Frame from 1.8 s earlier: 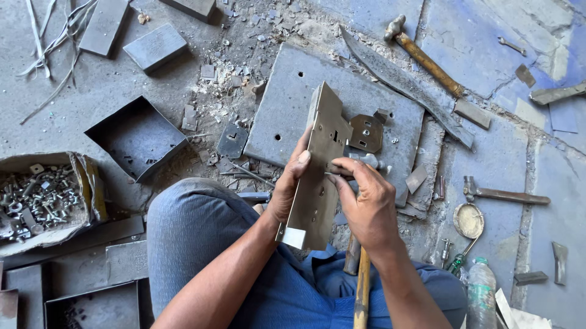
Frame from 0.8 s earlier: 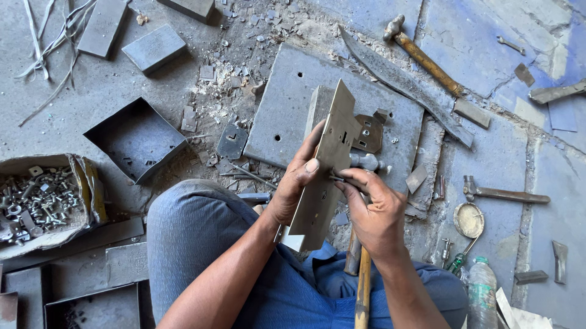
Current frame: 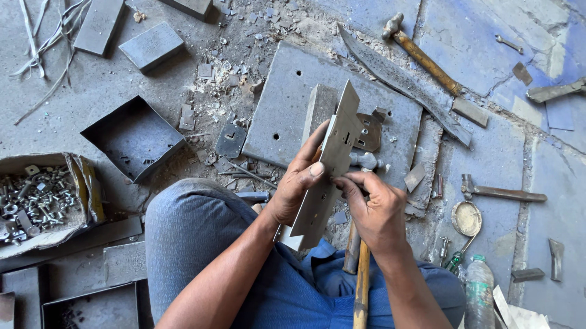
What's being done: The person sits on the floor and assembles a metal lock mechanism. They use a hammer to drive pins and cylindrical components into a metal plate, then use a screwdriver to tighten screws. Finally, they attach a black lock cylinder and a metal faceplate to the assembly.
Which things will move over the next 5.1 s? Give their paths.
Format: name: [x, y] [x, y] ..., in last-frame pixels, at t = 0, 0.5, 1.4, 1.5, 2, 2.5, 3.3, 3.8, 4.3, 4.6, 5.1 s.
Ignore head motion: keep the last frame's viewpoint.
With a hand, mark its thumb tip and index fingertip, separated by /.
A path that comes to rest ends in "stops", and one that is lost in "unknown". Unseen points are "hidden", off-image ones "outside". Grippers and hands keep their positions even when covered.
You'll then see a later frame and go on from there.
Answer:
metal lock plate with keyhole: [328, 168] [330, 166] [334, 157] [335, 153] [359, 148] [330, 164] [236, 210] [246, 200] [350, 152] [344, 162] [344, 158]
small silver screw: hidden hidden hidden hidden hidden [335, 161] [242, 208] [251, 197] [358, 152] [352, 164] [351, 166]
left hand: [320, 170]/[330, 122] [322, 169]/[329, 121] [334, 169]/[330, 121] [337, 165]/[331, 118] [360, 183]/[343, 122] [238, 161]/[232, 130] [27, 194]/[18, 196] [82, 168]/[68, 152] [355, 160]/[359, 163] [345, 175]/[345, 178] [346, 173]/[344, 176]
right hand: [341, 181]/[343, 175] [342, 178]/[339, 177] [351, 182]/[349, 178] [347, 170]/[347, 174] [361, 166]/[352, 169] [352, 184]/[353, 182] [268, 215]/[260, 208] [282, 204]/[279, 197] [379, 170]/[377, 159] [363, 164]/[343, 160] [346, 167]/[334, 163]

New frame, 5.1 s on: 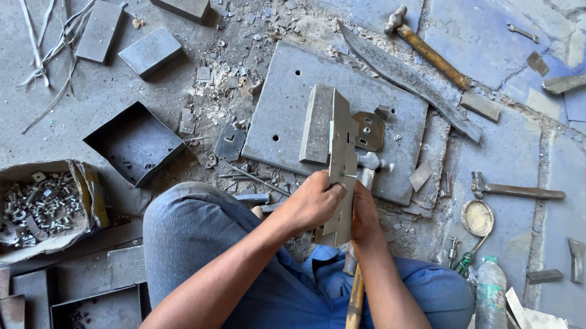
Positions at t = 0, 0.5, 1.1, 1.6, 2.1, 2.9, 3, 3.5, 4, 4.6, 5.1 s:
metal lock plate with keyhole: [342, 168] [327, 130] [327, 122] [327, 119] [334, 121] [355, 125] [361, 129] [372, 133] [356, 121] [373, 140] [369, 148]
small silver screw: [350, 176] [337, 142] [340, 133] [342, 134] [348, 139] [358, 154] [359, 156] hidden hidden hidden hidden
small silver screw: hidden [387, 177] [349, 170] [349, 168] [345, 170] hidden hidden hidden hidden [375, 166] [368, 185]
left hand: [341, 186]/[341, 188] [328, 157]/[333, 157] [331, 152]/[336, 141] [333, 152]/[339, 149] [340, 158]/[344, 149] [342, 170]/[353, 153] [346, 169]/[354, 145] [345, 175]/[355, 150] [348, 151]/[352, 131] [228, 125]/[251, 118] [28, 222]/[45, 217]
right hand: [346, 176]/[334, 173] [386, 184]/[391, 174] [356, 178]/[352, 166] [351, 172]/[356, 162] [353, 172]/[355, 165] [372, 166]/[359, 168] [376, 162]/[359, 173] [370, 166]/[366, 160] [366, 141]/[364, 140] [390, 142]/[388, 145] [387, 159]/[382, 153]

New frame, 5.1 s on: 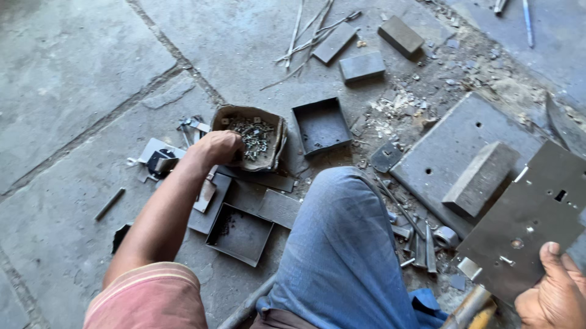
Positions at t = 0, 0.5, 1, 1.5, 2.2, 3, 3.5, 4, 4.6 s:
metal lock plate with keyhole: [526, 224] [546, 238] [536, 241] [515, 208] [471, 207] [461, 155] [465, 186] [468, 206] [482, 209]
small silver screw: [506, 261] [520, 273] [513, 273] [492, 253] [461, 238] [473, 204] [469, 235] [469, 251] [472, 254]
long silver screw: hidden hidden hidden hidden hidden hidden [569, 241] [520, 229] [493, 225]
left hand: [230, 149]/[237, 151] [225, 150]/[230, 154] [247, 123]/[250, 120] [460, 159]/[467, 184] [460, 165]/[474, 180] [455, 171]/[457, 164] [464, 199]/[466, 193] [466, 220]/[473, 215] [475, 229]/[476, 227]
right hand: [548, 245]/[542, 237] [568, 262]/[564, 250] [557, 262]/[554, 250] [538, 239]/[538, 229] [508, 227]/[493, 217] [509, 229]/[507, 229] [569, 250]/[572, 233] [523, 237]/[523, 226] [500, 231]/[499, 221]

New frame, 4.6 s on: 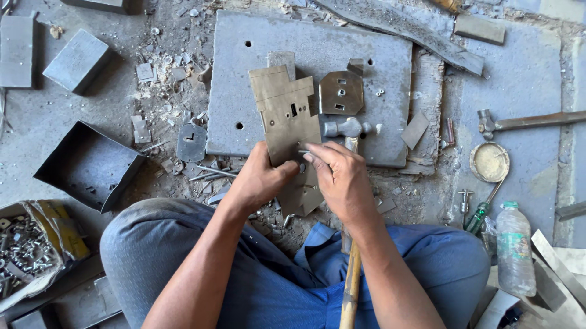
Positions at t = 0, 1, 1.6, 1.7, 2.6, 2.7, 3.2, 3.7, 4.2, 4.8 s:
metal lock plate with keyhole: [291, 137] [329, 104] [327, 108] [326, 107] [321, 105] [321, 105] [317, 109] [316, 114] [316, 124] [324, 122]
left hand: [296, 165]/[300, 156] [322, 141]/[324, 129] [323, 127]/[322, 137] [321, 127]/[321, 138] [316, 130]/[312, 145] [314, 131]/[311, 143] [312, 132]/[309, 144] [310, 134]/[309, 145] [314, 136]/[301, 155] [324, 137]/[308, 154]
right hand: [312, 153]/[306, 143] [336, 143]/[335, 142] [332, 131]/[342, 154] [330, 130]/[343, 156] [328, 135]/[333, 149] [324, 136]/[330, 152] [320, 138]/[323, 146] [319, 142]/[323, 146] [323, 147]/[322, 144] [330, 149]/[329, 147]

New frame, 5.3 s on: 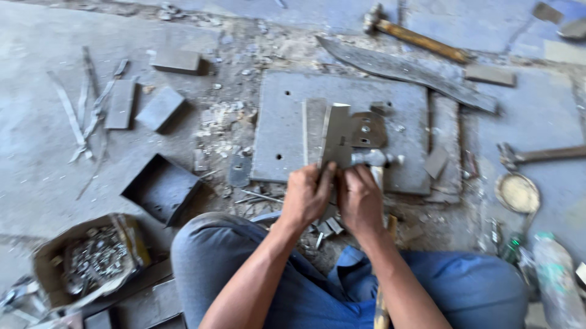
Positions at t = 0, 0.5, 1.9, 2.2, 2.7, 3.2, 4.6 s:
metal lock plate with keyhole: [335, 151] [329, 148] [331, 137] [332, 136] [327, 140] [306, 138] [324, 150]
left hand: [331, 164]/[328, 176] [329, 164]/[324, 178] [326, 160]/[322, 173] [326, 158]/[321, 176] [324, 159]/[318, 173] [302, 148]/[308, 162] [319, 162]/[315, 176]
right hand: [341, 176]/[340, 173] [335, 175]/[335, 172] [333, 165]/[336, 172] [334, 165]/[338, 173] [330, 166]/[332, 172] [321, 172]/[329, 164] [330, 174]/[331, 172]

